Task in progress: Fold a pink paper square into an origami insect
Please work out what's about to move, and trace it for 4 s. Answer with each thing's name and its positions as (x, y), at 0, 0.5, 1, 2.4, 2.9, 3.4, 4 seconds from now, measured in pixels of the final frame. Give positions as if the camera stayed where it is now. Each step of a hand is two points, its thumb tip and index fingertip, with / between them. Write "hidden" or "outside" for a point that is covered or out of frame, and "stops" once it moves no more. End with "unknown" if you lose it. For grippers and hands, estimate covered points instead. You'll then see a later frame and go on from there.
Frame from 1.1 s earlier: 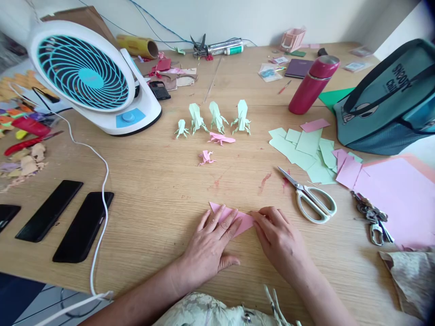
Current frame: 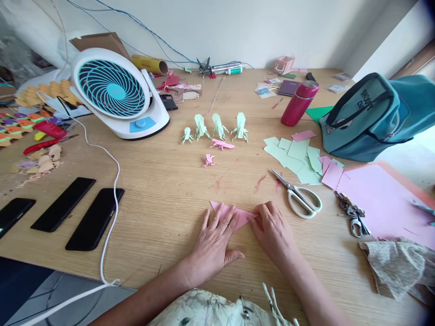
pink folded origami paper: (237, 216) (236, 223) (238, 219) (242, 223) (243, 227) (244, 226) (240, 227)
left hand: (246, 256)/(239, 216) (226, 228)/(231, 211) (229, 225)/(237, 217) (239, 242)/(243, 216) (241, 244)/(242, 218) (241, 244)/(242, 217) (236, 237)/(238, 220)

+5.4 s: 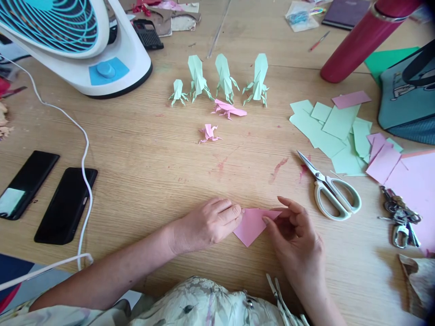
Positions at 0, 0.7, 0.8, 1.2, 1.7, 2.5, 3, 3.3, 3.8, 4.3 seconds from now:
left hand: (237, 221)/(242, 217) (239, 224)/(243, 217) (238, 224)/(244, 216) (240, 224)/(246, 216) (242, 228)/(248, 215) (245, 230)/(255, 217) (238, 237)/(250, 222) (240, 239)/(249, 221) (241, 243)/(251, 228) (239, 240)/(254, 225)
right hand: (269, 218)/(277, 199) (264, 232)/(252, 224) (264, 233)/(251, 225) (262, 238)/(248, 230) (262, 240)/(249, 232) (267, 244)/(253, 237) (268, 246)/(254, 239) (267, 246)/(253, 239) (267, 246)/(252, 238) (272, 256)/(256, 241)

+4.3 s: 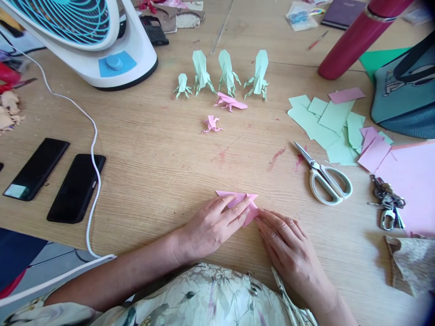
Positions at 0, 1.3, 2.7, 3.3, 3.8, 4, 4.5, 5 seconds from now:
left hand: (238, 220)/(252, 208) (237, 220)/(254, 204) (242, 229)/(255, 205) (246, 238)/(256, 207) (243, 238)/(253, 206) (245, 239)/(252, 205) (248, 238)/(253, 206) (244, 236)/(253, 206)
right hand: (268, 235)/(253, 222) (269, 237)/(255, 222) (251, 243)/(242, 224) (251, 242)/(243, 225) (257, 227)/(249, 208) (254, 225)/(247, 208) (253, 222)/(250, 204) (256, 225)/(253, 208)

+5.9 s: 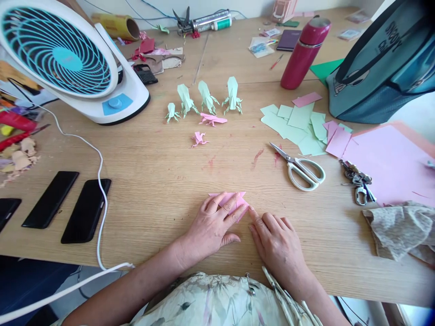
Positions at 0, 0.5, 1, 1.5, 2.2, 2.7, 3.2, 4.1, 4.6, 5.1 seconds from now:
pink folded origami paper: (235, 201) (235, 203) (237, 206) (248, 214) (238, 206) (237, 206) (237, 208) (229, 198) (228, 200) (238, 202)
left hand: (242, 240)/(247, 206) (239, 250)/(249, 212) (243, 208)/(234, 195) (253, 209)/(246, 205) (243, 195)/(238, 203) (239, 196)/(234, 202) (241, 197)/(235, 203) (229, 185)/(224, 192) (230, 188)/(224, 193) (236, 196)/(233, 190)
right hand: (253, 225)/(249, 211) (260, 224)/(252, 214) (263, 223)/(253, 214) (258, 211)/(255, 207) (241, 199)/(244, 205) (241, 200)/(242, 205) (242, 200)/(243, 205) (239, 202)/(243, 208) (245, 204)/(250, 210) (248, 199)/(250, 203)

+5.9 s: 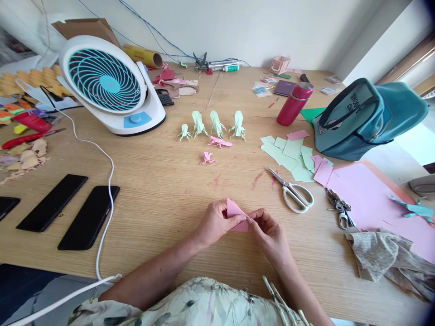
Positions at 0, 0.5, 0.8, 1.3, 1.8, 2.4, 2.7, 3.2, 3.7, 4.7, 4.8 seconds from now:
pink folded origami paper: (237, 216) (239, 220) (237, 221) (236, 221) (236, 222) (235, 220) (235, 221) (238, 225) (238, 227) (246, 231) (247, 231)
left hand: (245, 217)/(241, 221) (240, 214)/(242, 217) (236, 213)/(236, 206) (233, 211)/(235, 201) (236, 210)/(235, 208) (238, 213)/(237, 202) (239, 213)/(237, 198) (238, 212)/(234, 215) (238, 224)/(240, 225) (245, 244)/(247, 242) (244, 244)/(247, 242)
right hand: (248, 218)/(248, 222) (248, 220)/(248, 218) (253, 229)/(243, 220) (252, 235)/(242, 222) (251, 237)/(240, 223) (252, 237)/(240, 222) (251, 238)/(239, 222) (250, 237)/(239, 222) (252, 239)/(240, 222) (260, 250)/(246, 231) (260, 250)/(247, 232)

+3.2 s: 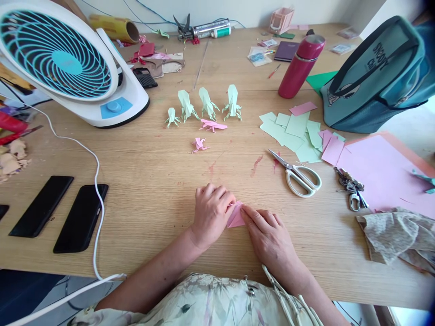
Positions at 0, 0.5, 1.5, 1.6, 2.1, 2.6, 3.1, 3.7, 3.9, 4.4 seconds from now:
pink folded origami paper: (237, 216) (237, 218) (246, 222) (247, 222) (247, 221) (247, 221) (247, 220) (247, 218) (247, 219) (248, 222)
left hand: (237, 202)/(232, 206) (236, 215)/(239, 216) (244, 236)/(247, 233) (244, 237)/(247, 233) (237, 240)/(246, 234) (235, 243)/(248, 238) stops
right hand: (251, 227)/(238, 212) (253, 228)/(239, 212) (261, 240)/(246, 222) (261, 241)/(247, 223) (262, 240)/(249, 225) (261, 241)/(249, 225) (263, 241)/(248, 224) (262, 248)/(247, 230) (261, 251)/(246, 233) (261, 263)/(247, 244)

